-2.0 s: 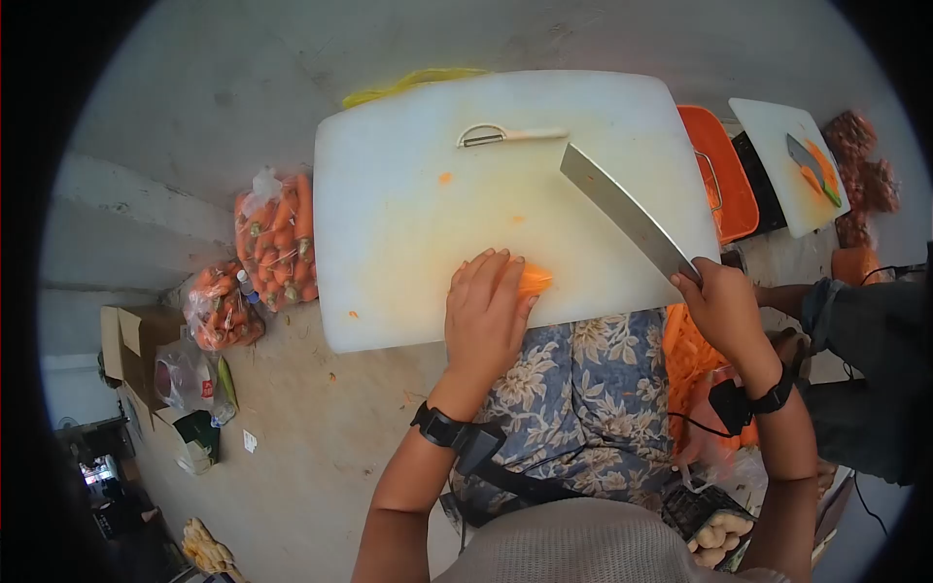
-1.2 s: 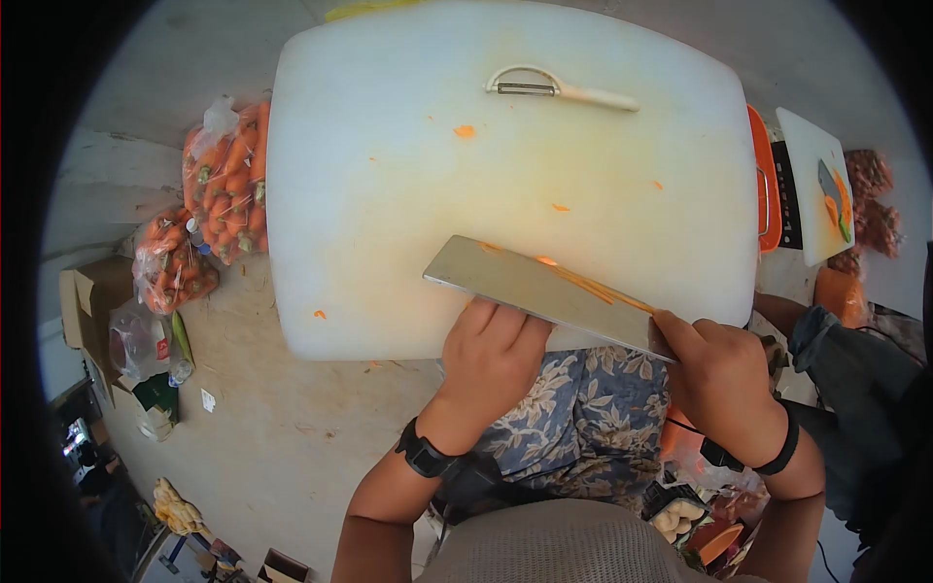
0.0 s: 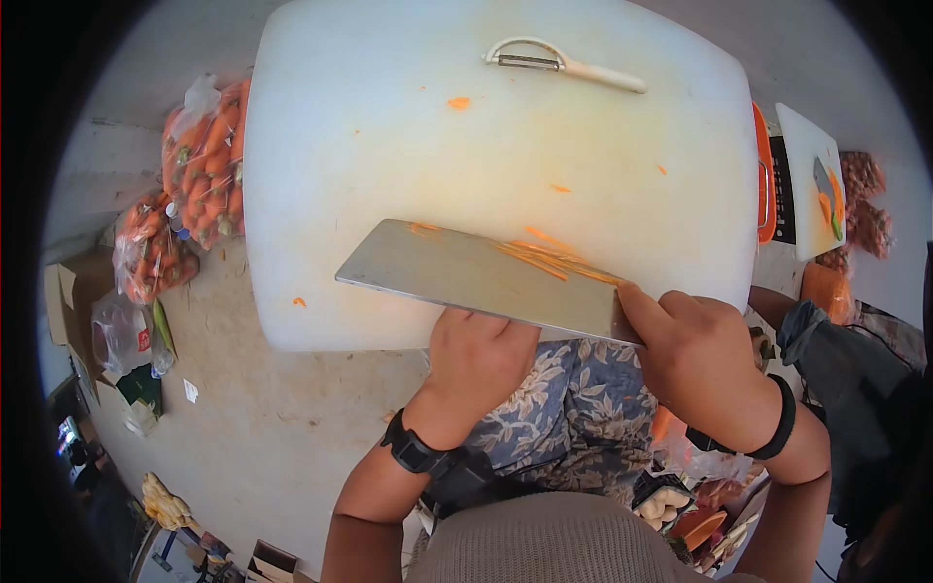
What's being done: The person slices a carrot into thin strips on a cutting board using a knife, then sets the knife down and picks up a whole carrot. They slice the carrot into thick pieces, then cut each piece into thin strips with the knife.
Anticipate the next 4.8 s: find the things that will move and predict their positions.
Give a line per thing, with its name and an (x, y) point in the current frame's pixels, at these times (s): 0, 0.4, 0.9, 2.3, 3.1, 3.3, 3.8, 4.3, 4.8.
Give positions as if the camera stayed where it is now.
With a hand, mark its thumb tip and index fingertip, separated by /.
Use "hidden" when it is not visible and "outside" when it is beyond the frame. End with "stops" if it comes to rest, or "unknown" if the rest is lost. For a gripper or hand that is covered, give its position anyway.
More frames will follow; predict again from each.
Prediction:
steel cleaver with wooden handle: (493, 283) (498, 272) (527, 274) (527, 267) (482, 242) (467, 235) (497, 257) (498, 255) (501, 207)
sliced carrot strips: hidden (547, 234) (552, 244) (553, 268) (548, 262) (541, 254) (539, 254) (540, 250) (536, 270)
left hand: (521, 312)/(540, 291) (526, 313)/(546, 292) (541, 307)/(544, 281) (540, 302)/(547, 283) (541, 300)/(547, 283) (535, 302)/(537, 278) (539, 305)/(545, 283) (534, 303)/(537, 282) (542, 304)/(540, 282)
right hand: (645, 335)/(635, 301) (644, 318)/(638, 289) (668, 332)/(665, 322) (658, 336)/(649, 313) (618, 310)/(612, 287) (604, 305)/(600, 284) (631, 319)/(626, 302) (629, 327)/(627, 308) (603, 296)/(615, 291)

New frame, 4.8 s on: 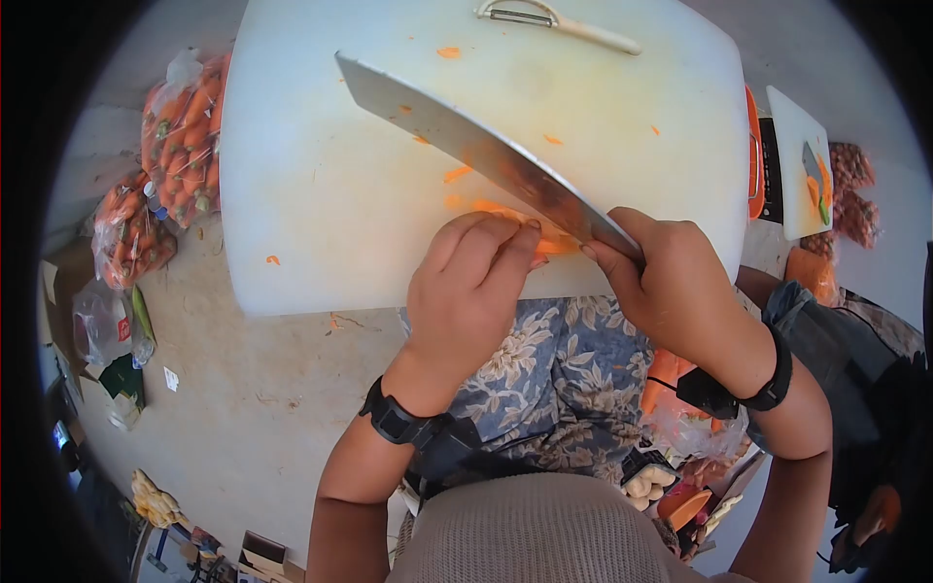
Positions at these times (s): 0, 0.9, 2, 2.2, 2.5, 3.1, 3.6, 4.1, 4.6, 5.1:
steel cleaver with wooden handle: (488, 157) (445, 186) (491, 223) (485, 230) (484, 171) (468, 209) (497, 225) (502, 164) (509, 215) (501, 201)
sliced carrot strips: (525, 223) (514, 199) (520, 201) (522, 200) (523, 201) (524, 198) (528, 206) (501, 205) (526, 203) (525, 203)
left hand: (530, 260)/(530, 234) (513, 251)/(521, 237) (510, 252)/(509, 238) (508, 256)/(510, 241) (511, 247)/(513, 240) (510, 256)/(515, 242) (514, 257)/(513, 245) (510, 252)/(511, 242) (498, 260)/(512, 245) (503, 249)/(504, 239)
right hand: (596, 251)/(609, 246) (585, 253)/(594, 249) (627, 290)/(632, 277) (625, 291)/(625, 279) (593, 261)/(606, 258) (601, 277)/(601, 265) (615, 299)/(625, 288) (591, 268)/(612, 270) (608, 296)/(628, 294) (600, 294)/(617, 288)

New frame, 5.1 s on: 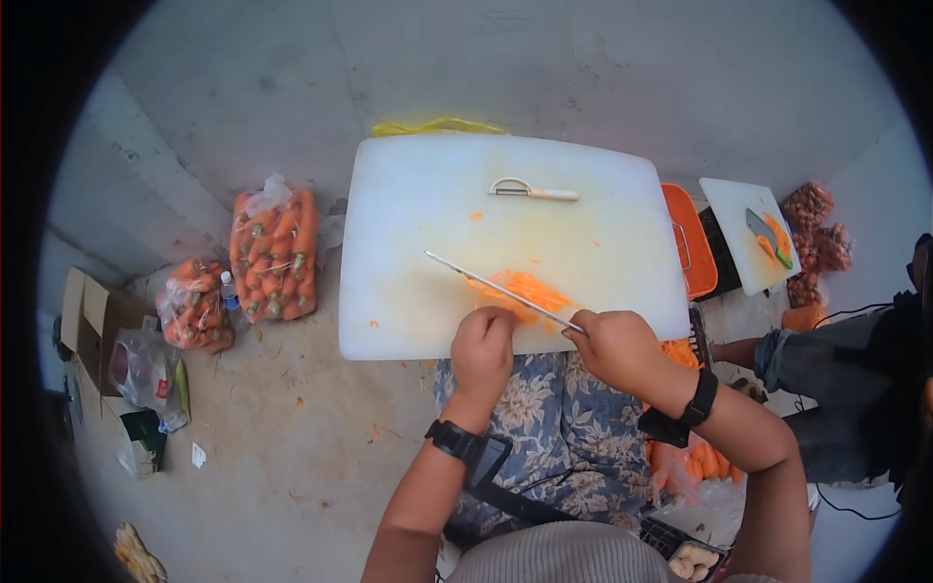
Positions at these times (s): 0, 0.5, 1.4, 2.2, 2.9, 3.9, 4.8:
steel cleaver with wooden handle: (507, 293) (496, 295) (501, 277) (484, 292) (671, 240) (678, 241) (599, 264)
sliced carrot strips: (520, 294) (520, 293) (509, 297) (553, 293) hidden hidden hidden
left hand: (511, 323)/(511, 315) (509, 322)/(513, 318) (509, 321)/(511, 316) (369, 265)/(368, 255) (374, 273)/(355, 255) (382, 269)/(368, 254) (382, 275)/(369, 258)
right hand: (569, 336)/(582, 335) (555, 334)/(568, 331) (557, 329)/(568, 327) (528, 333)/(537, 343) (689, 280)/(690, 289) (703, 294)/(701, 292) (704, 348)/(713, 341)

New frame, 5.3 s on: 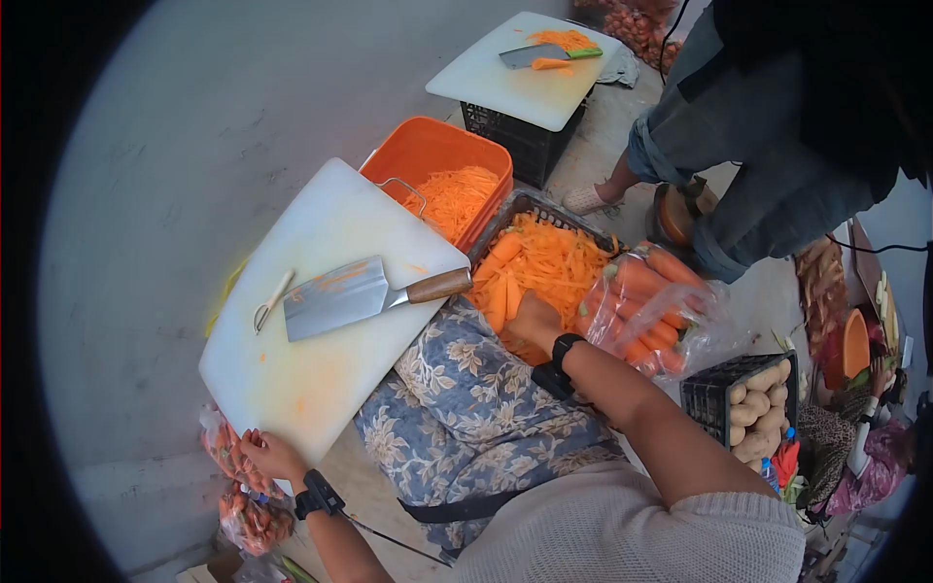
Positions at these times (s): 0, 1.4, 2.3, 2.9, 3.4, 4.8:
steel cleaver with wooden handle: (351, 297) (351, 297) (347, 289) (322, 315) (309, 338) (313, 339)
whole peeled carrot: (513, 297) (415, 307) (319, 386) stops
left hand: (259, 435)/(248, 432) (289, 411)/(258, 410) (333, 400)/(307, 385) (334, 393)/(310, 379) stops
right hand: (502, 327)/(526, 305) (465, 295)/(458, 291) (408, 299)/(379, 269) (363, 352)/(374, 338) (351, 369)/(359, 357) (357, 370)/(369, 359)

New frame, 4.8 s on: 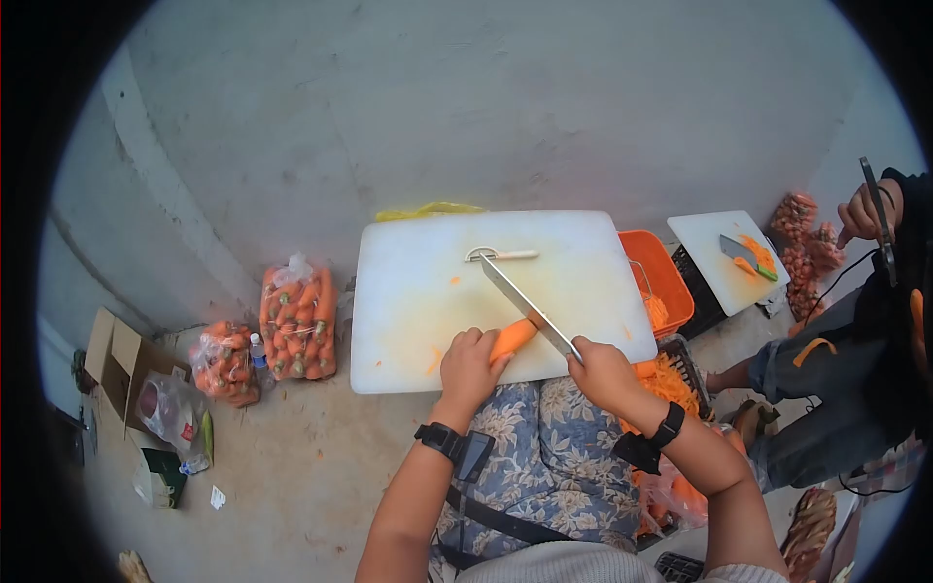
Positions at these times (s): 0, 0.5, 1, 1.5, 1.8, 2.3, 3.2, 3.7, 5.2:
steel cleaver with wooden handle: (531, 309) (540, 306) (569, 228) (531, 308) (547, 307) (570, 263) (536, 310) (543, 305) (563, 311)
right hand: (570, 358)/(580, 358) (578, 361)/(586, 361) (607, 323)/(611, 316) (572, 354)/(581, 353) (579, 356)/(587, 358) (594, 341)/(605, 337) (571, 359)/(574, 357) (563, 360)/(564, 360) (579, 355)/(585, 355)

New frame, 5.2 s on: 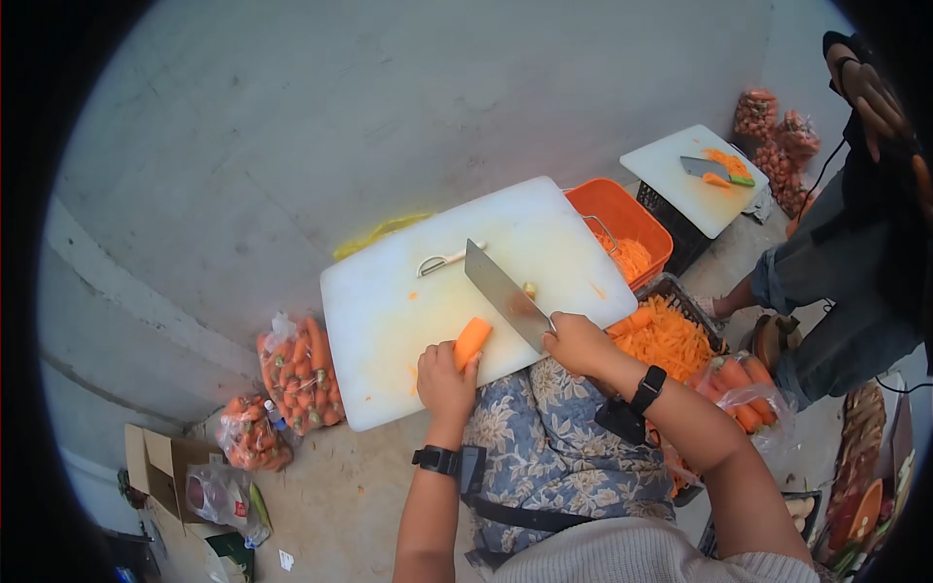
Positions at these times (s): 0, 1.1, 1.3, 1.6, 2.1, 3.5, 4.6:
steel cleaver with wooden handle: (510, 299) (604, 277) (539, 306) (555, 305) (560, 299) (553, 309) (468, 342)
whole peeled carrot: (469, 344) (447, 342) (445, 348) (419, 337) (426, 351) (455, 352) (453, 357)
left hand: (476, 357)/(455, 347) (457, 357)/(431, 339) (456, 361)/(426, 345) (435, 336)/(402, 321) (425, 355)/(392, 345) (461, 364)/(451, 346) (482, 368)/(472, 351)
right hand: (547, 335)/(556, 332) (637, 339)/(644, 338) (589, 356)/(594, 350) (591, 356)/(599, 352) (597, 346)/(604, 341) (594, 355)/(600, 346) (536, 344)/(525, 329)

